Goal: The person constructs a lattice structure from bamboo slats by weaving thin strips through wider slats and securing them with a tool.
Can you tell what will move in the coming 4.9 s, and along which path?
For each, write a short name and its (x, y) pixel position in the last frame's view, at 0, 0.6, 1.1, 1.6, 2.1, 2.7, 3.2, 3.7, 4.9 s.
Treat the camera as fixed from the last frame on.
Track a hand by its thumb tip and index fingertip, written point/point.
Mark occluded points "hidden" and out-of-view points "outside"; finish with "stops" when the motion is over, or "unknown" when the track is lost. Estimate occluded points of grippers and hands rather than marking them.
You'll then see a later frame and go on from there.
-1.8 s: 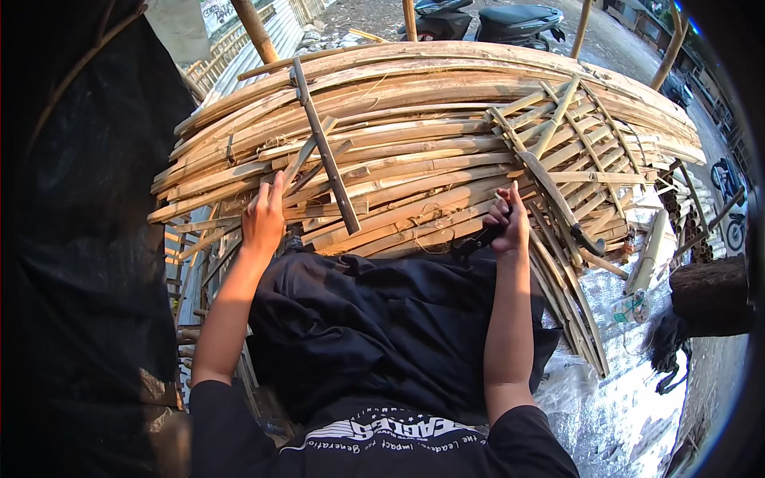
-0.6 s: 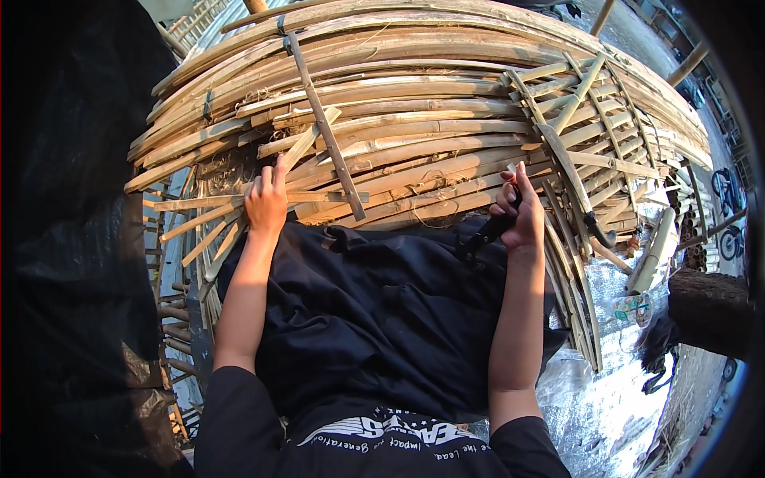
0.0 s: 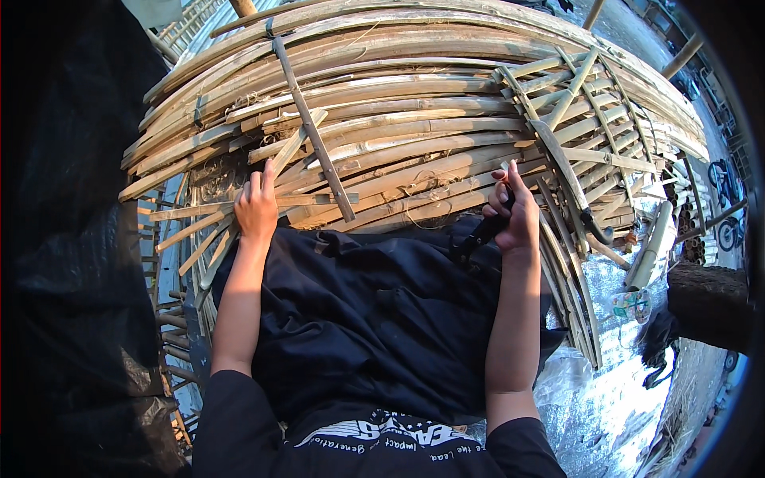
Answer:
wide short bamboo slat: (273, 168) (272, 169) (272, 169) (274, 168) (273, 168) (264, 155) (170, 116) (205, 63) (308, 127)
long thin bamboo strip: (312, 128) (311, 129) (310, 129) (312, 129) (311, 131) (301, 122) outside outside (385, 117)
black pliers: (486, 229) (485, 230) (486, 230) (486, 230) (486, 230) (487, 230) (486, 229) (487, 228) (504, 227)
pale curved bamboo strip: (559, 249) (559, 251) (558, 250) (559, 251) (560, 250) (561, 250) (555, 245) (556, 250) (566, 267)
left hand: (264, 185)/(269, 159) (263, 186)/(268, 160) (263, 186)/(269, 160) (261, 188)/(268, 160) (261, 187)/(269, 160) (259, 192)/(260, 150) (182, 142)/(188, 108) (203, 86)/(232, 55) (306, 130)/(311, 131)

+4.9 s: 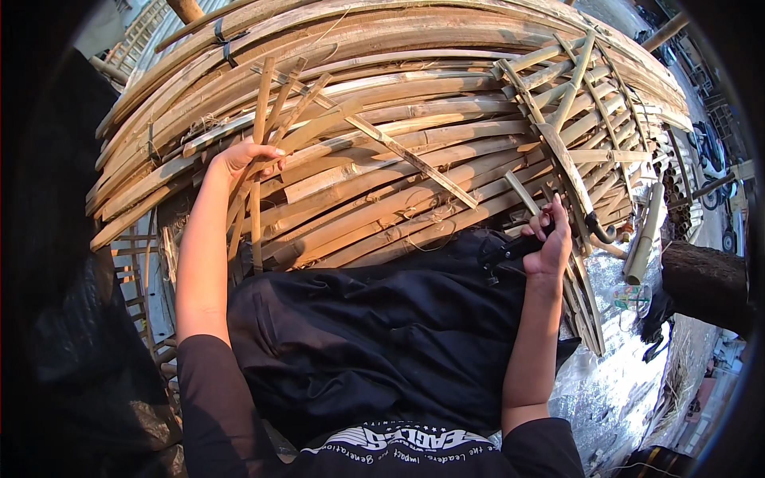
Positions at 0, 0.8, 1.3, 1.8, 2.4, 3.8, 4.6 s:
wide short bamboo slat: (281, 149) (216, 113) (110, 97) (246, 124) (287, 177) (292, 216) (292, 216)
narrow short bamboo slat: (256, 161) (179, 155) (194, 157) (213, 161) (255, 190) (270, 228) (270, 228)
long thin bamboo strip: (377, 135) (353, 86) outside (400, 85) (398, 137) stops
pale curved bamboo strip: (567, 261) (556, 252) (563, 243) stops
left hand: (278, 152)/(284, 150) (208, 133)/(218, 131) (126, 115)/(136, 101) (253, 134)/(257, 126) (279, 177)/(287, 179) (308, 299)/(300, 277) (224, 426)/(241, 391)
right hand: (560, 197)/(549, 208) (547, 181)/(533, 196) (356, 285)/(352, 273) (364, 303)/(362, 297) (392, 313)/(384, 307) (399, 276)/(386, 255) (398, 312)/(395, 292)

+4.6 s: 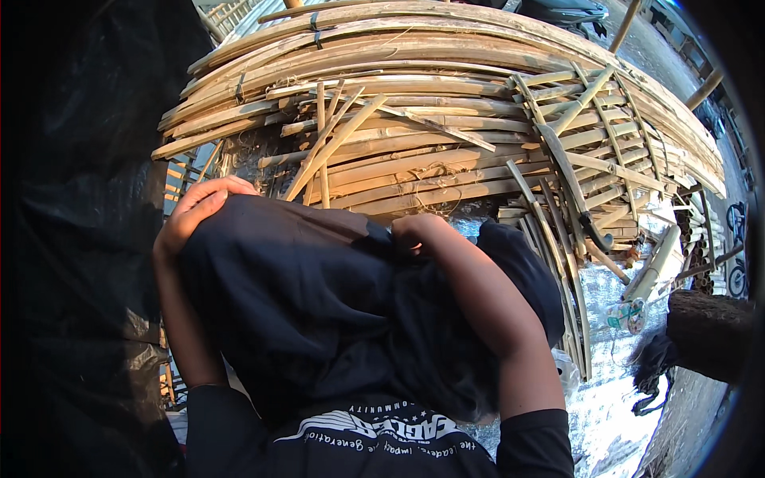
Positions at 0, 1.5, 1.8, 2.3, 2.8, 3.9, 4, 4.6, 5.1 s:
wide short bamboo slat: (332, 146) (346, 151) (347, 170) (355, 173) (360, 174) (364, 167) stops
narrow short bamboo slat: (323, 143) (323, 143) (323, 143) (323, 143) (323, 143) (305, 152) (306, 152) (308, 156) (298, 158)
narrow short bamboo slat: (320, 141) (331, 144) (329, 155) stops
black pliers: hidden (361, 207) (352, 221) (355, 186) (353, 218) (358, 212) stops
left hand: (225, 199)/(249, 197) (307, 203)/(301, 190) (306, 201)/(307, 193) (311, 198)/(312, 196) (321, 190)/(314, 200) (312, 195)/(308, 181) (311, 193)/(307, 181) (310, 201)/(305, 193) (304, 201)/(294, 186)
right hand: (390, 256)/(393, 242) (335, 172)/(342, 172) (328, 182)/(340, 179) (336, 179)/(344, 181) (338, 182)/(345, 182) (343, 175)/(349, 169) stops

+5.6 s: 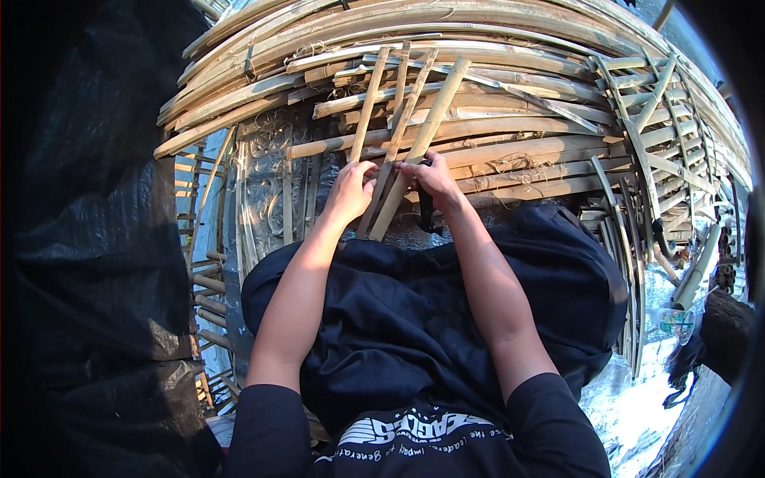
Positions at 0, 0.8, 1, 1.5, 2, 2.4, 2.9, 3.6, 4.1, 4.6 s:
wide short bamboo slat: (418, 148) (420, 141) (417, 137) (436, 134) (443, 136) (433, 135) (437, 134) (436, 126) stops
narrow short bamboo slat: (394, 143) (399, 138) (398, 133) (407, 130) stops
narrow brown bamboo slat: (393, 136) (383, 132) (381, 129) (387, 134) (377, 132) stops
black pliers: (426, 204) (435, 191) (437, 180) (463, 175) hidden hidden hidden hidden (429, 224) (385, 204)
left hand: (374, 183)/(374, 171) (379, 178)/(375, 170) (379, 175)/(372, 163) (389, 179)/(383, 164) (371, 168)/(360, 150) (365, 171)/(351, 151) (365, 170)/(351, 149) (379, 173)/(360, 156) (427, 218)/(434, 235) (407, 209)/(405, 219)
right hand: (399, 166)/(402, 159) (405, 153)/(408, 147) (405, 143)/(417, 130) (431, 135)/(441, 112) (438, 136)/(460, 96) (427, 136)/(455, 94) (432, 138)/(454, 91) (469, 142)/(477, 101) (395, 282)/(370, 269) (391, 286)/(374, 259)

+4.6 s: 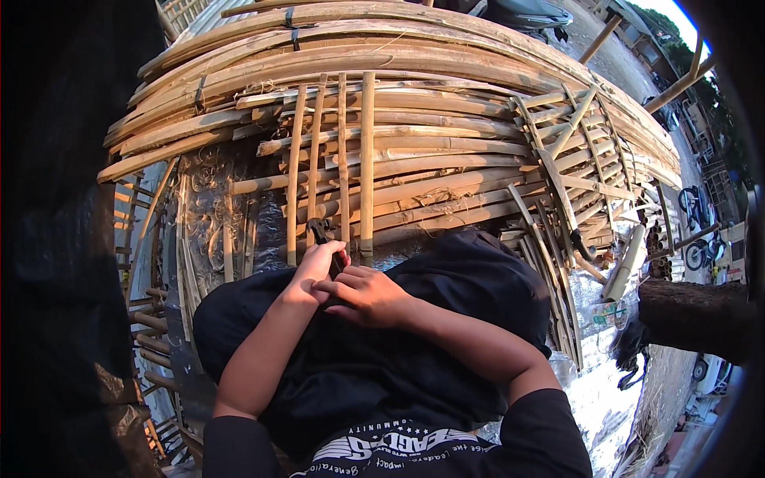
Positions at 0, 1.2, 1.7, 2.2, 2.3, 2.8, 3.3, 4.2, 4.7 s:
black pliers: (322, 239) (337, 246) (337, 248) (337, 247) (337, 247) (336, 247) (345, 261) (366, 263) (367, 260)
left hand: (341, 243)/(340, 252) (357, 251)/(358, 259) (360, 249)/(354, 260) (358, 251)/(354, 259) (359, 250)/(353, 258) (360, 251)/(354, 261) (360, 255)/(361, 259) (385, 270)/(370, 269) (385, 269)/(368, 268)
right hand: (334, 313)/(318, 287) (343, 311)/(333, 287) (346, 311)/(341, 289) (346, 310)/(336, 287) (346, 310)/(336, 286) (345, 311)/(336, 287) (360, 267)/(347, 240) (399, 83)/(401, 72) (400, 82)/(406, 75)

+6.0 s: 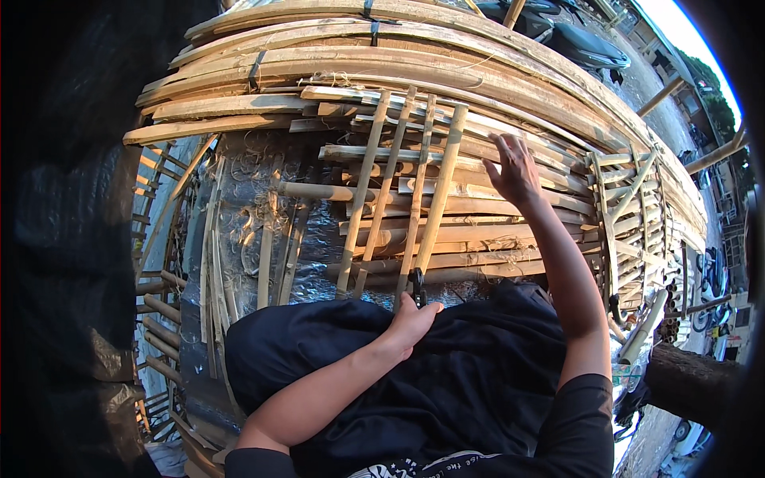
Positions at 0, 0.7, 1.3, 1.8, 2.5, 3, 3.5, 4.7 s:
right hand: (487, 164)/(493, 140) (519, 287)/(523, 264) (506, 302)/(510, 283) (505, 303)/(509, 282) (507, 304)/(509, 284) (504, 303)/(508, 280) (501, 308)/(505, 284) (597, 297)/(601, 284)

